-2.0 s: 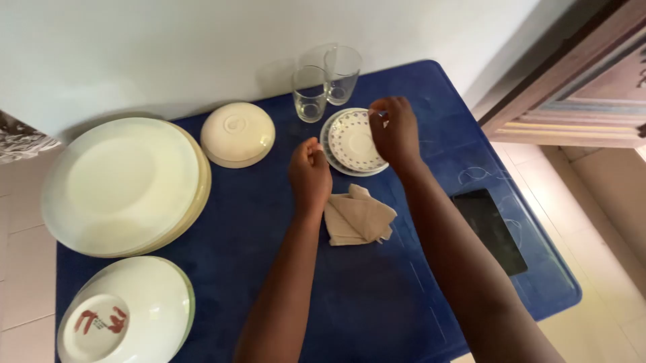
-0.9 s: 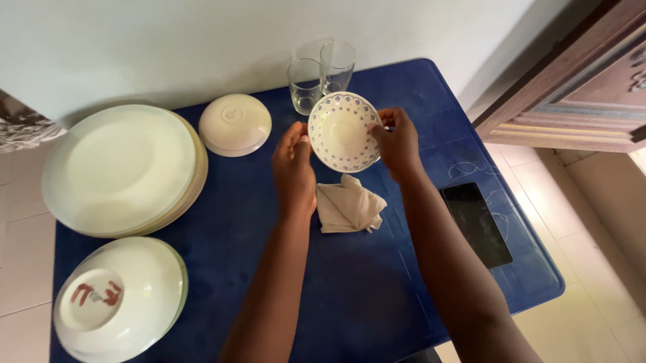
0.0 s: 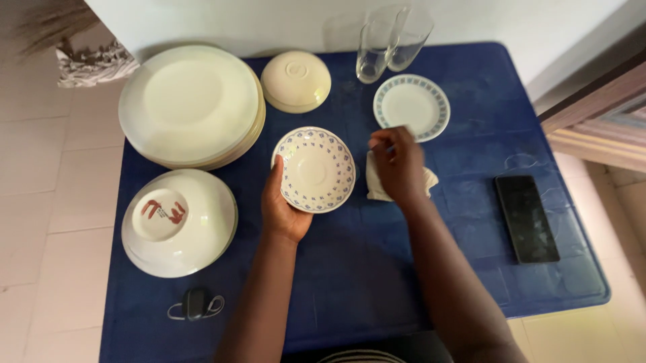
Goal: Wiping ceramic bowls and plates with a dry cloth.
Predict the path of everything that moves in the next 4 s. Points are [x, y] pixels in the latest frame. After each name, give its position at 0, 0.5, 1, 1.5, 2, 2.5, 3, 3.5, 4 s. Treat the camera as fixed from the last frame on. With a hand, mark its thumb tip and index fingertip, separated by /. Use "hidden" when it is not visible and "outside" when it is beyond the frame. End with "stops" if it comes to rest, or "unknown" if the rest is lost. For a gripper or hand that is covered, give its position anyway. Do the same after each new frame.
small white saucer with blue floral pattern: [313, 169] [300, 163] [318, 169] [311, 166] [328, 174] [321, 174] [322, 176] [321, 170] [311, 164]
beige cloth: [394, 179] [389, 172] [347, 169] [306, 195] [315, 169] [335, 161] [331, 162] [310, 185] [308, 202]
left hand: [272, 158]/[290, 147] [264, 152]/[275, 142] [279, 158]/[302, 148] [251, 150]/[305, 147] [282, 155]/[324, 151] [283, 168]/[308, 152] [288, 168]/[315, 153] [264, 161]/[311, 155] [267, 164]/[299, 146]
right hand: [370, 141]/[372, 136] [388, 163]/[401, 147] [354, 164]/[360, 151] [299, 215]/[280, 188] [310, 190]/[297, 165] [308, 186]/[317, 152] [308, 188]/[312, 154] [309, 203]/[296, 165] [309, 208]/[283, 192]

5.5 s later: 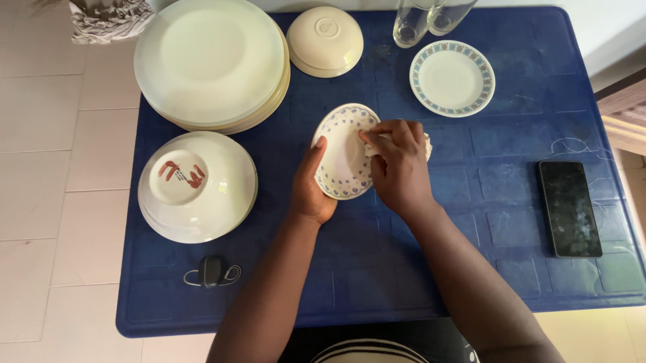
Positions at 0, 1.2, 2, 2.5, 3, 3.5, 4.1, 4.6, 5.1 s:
small white saucer with blue floral pattern: [347, 151] [352, 150] [365, 158] [357, 156] [362, 157] [342, 145] [359, 155] [365, 163] [364, 164]
beige cloth: [389, 147] [342, 164] [350, 163] [373, 148] [355, 152] [337, 176] [341, 172] [361, 150] [366, 148]
left hand: [322, 142]/[328, 127] [306, 125]/[341, 131] [310, 141]/[359, 135] [316, 146]/[348, 133] [316, 143]/[355, 132] [297, 140]/[336, 123] [296, 130]/[358, 129] [319, 149]/[359, 139] [321, 148]/[357, 137]
right hand: [382, 155]/[362, 135] [339, 186]/[319, 161] [346, 180]/[331, 155] [372, 163]/[367, 124] [354, 178]/[338, 142] [353, 194]/[320, 185] [348, 189]/[329, 172] [365, 168]/[351, 139] [369, 161]/[372, 122]

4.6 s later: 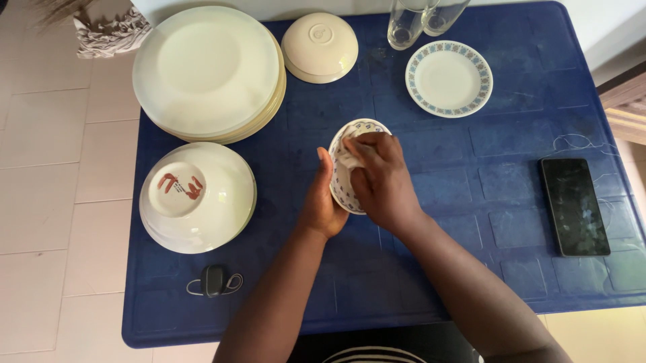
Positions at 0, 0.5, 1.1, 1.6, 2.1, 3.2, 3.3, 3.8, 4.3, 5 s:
small white saucer with blue floral pattern: [361, 165] [360, 166] [355, 158] [350, 156] [335, 150] [355, 163] [356, 163] [348, 156] [356, 162] [343, 156]
beige cloth: [355, 152] [361, 150] [337, 181] [339, 191] [343, 190] [363, 153] [357, 156] [346, 175] [355, 157] [365, 160]
left hand: [315, 152]/[354, 142] [316, 152]/[353, 139] [292, 135]/[347, 140] [286, 131]/[345, 129] [283, 138]/[321, 124] [311, 147]/[348, 136] [311, 147]/[348, 137] [296, 140]/[339, 129] [316, 149]/[348, 138] [314, 147]/[323, 129]
right hand: [360, 170]/[345, 142] [365, 163]/[365, 124] [344, 193]/[321, 172] [352, 203]/[322, 197] [357, 203]/[333, 205] [368, 165]/[349, 143] [363, 168]/[343, 147] [349, 187]/[328, 179] [362, 171]/[343, 151] [372, 171]/[358, 150]

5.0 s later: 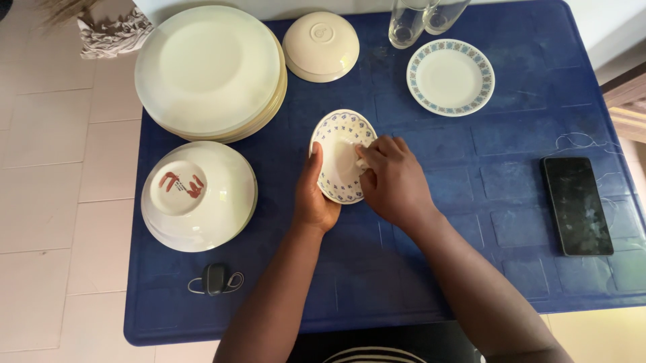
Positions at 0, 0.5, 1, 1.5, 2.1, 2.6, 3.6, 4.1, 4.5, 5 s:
small white saucer with blue floral pattern: [344, 156] [346, 155] [365, 168] [360, 165] [363, 166] [354, 160] [367, 168] [363, 167] stops
beige cloth: [366, 160] [340, 180] [354, 165] [375, 147] [355, 152] [338, 187] [353, 154] [371, 143] [369, 143] [345, 165]
left hand: [315, 148]/[324, 129] [305, 138]/[336, 131] [328, 151]/[356, 142] [328, 152]/[347, 136] [325, 153]/[353, 139] [293, 132]/[336, 154] [317, 152]/[357, 141] [320, 154]/[355, 140] [322, 152]/[358, 139] [312, 145]/[355, 139]
right hand: [373, 171]/[359, 150] [347, 189]/[329, 179] [355, 172]/[341, 154] [376, 156]/[372, 131] [354, 169]/[349, 135] [348, 195]/[326, 181] [356, 171]/[343, 145] [375, 156]/[369, 125] [371, 157]/[378, 117] [349, 177]/[334, 153]

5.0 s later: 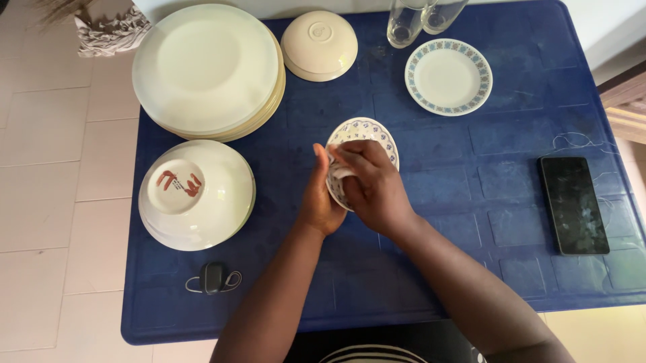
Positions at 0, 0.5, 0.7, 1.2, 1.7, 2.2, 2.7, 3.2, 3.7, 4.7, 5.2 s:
small white saucer with blue floral pattern: [362, 163] [341, 152] [337, 152] [332, 153] [342, 157] [362, 166] [361, 164] [362, 166] [351, 160] [344, 154] [347, 159]
beige cloth: [344, 164] [331, 184] [337, 191] [360, 184] [367, 159] [373, 149] [350, 161] [355, 155] [367, 145] [341, 170] [360, 149]
left hand: [311, 144]/[354, 138] [283, 132]/[332, 123] [280, 135]/[324, 121] [283, 141]/[315, 126] [298, 147]/[325, 128] [333, 153]/[347, 127] [318, 156]/[347, 137] [324, 156]/[352, 135] [317, 156]/[334, 130] [297, 148]/[329, 130] [308, 151]/[332, 130]
right hand: [348, 176]/[333, 152] [344, 195]/[318, 189] [348, 197]/[325, 197] [362, 190]/[343, 195] [377, 166]/[357, 152] [372, 150]/[371, 123] [350, 173]/[335, 152] [354, 167]/[343, 143] [370, 157]/[362, 126] [341, 182]/[328, 161] [366, 162]/[356, 131]

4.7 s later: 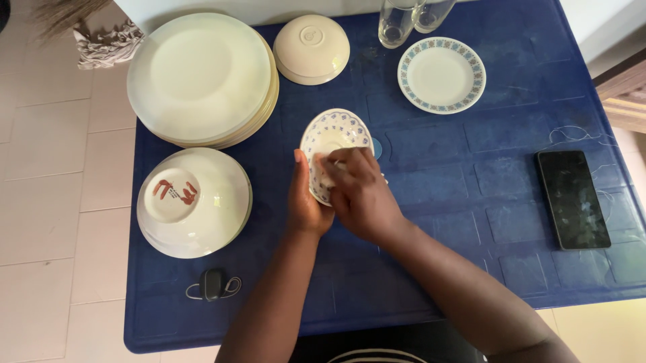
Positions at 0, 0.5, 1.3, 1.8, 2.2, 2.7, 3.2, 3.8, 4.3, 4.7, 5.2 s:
small white saucer with blue floral pattern: [337, 156] [340, 161] [333, 156] [335, 161] [336, 143] [342, 139] [333, 142] [326, 143] [304, 138] [321, 141] [349, 147]
beige cloth: [334, 172] [353, 151] [329, 191] [342, 194] [374, 160] [392, 159] [392, 152] [369, 133] [326, 161] [319, 166] [336, 153]
left hand: [291, 153]/[322, 133] [301, 155]/[325, 133] [271, 134]/[328, 133] [269, 135]/[326, 131] [283, 137]/[320, 134] [292, 142]/[310, 132] [287, 144]/[309, 130] [284, 146]/[310, 129] [263, 148]/[292, 127] [275, 158]/[318, 138] [304, 170]/[348, 164]
right hand: [335, 184]/[321, 164] [359, 164]/[348, 133] [331, 208]/[303, 181] [347, 199]/[316, 184] [355, 173]/[346, 140] [390, 133]/[385, 114] [399, 141]/[399, 114] [367, 142]/[360, 123] [339, 182]/[329, 167] [321, 191]/[303, 178] [334, 183]/[317, 169]

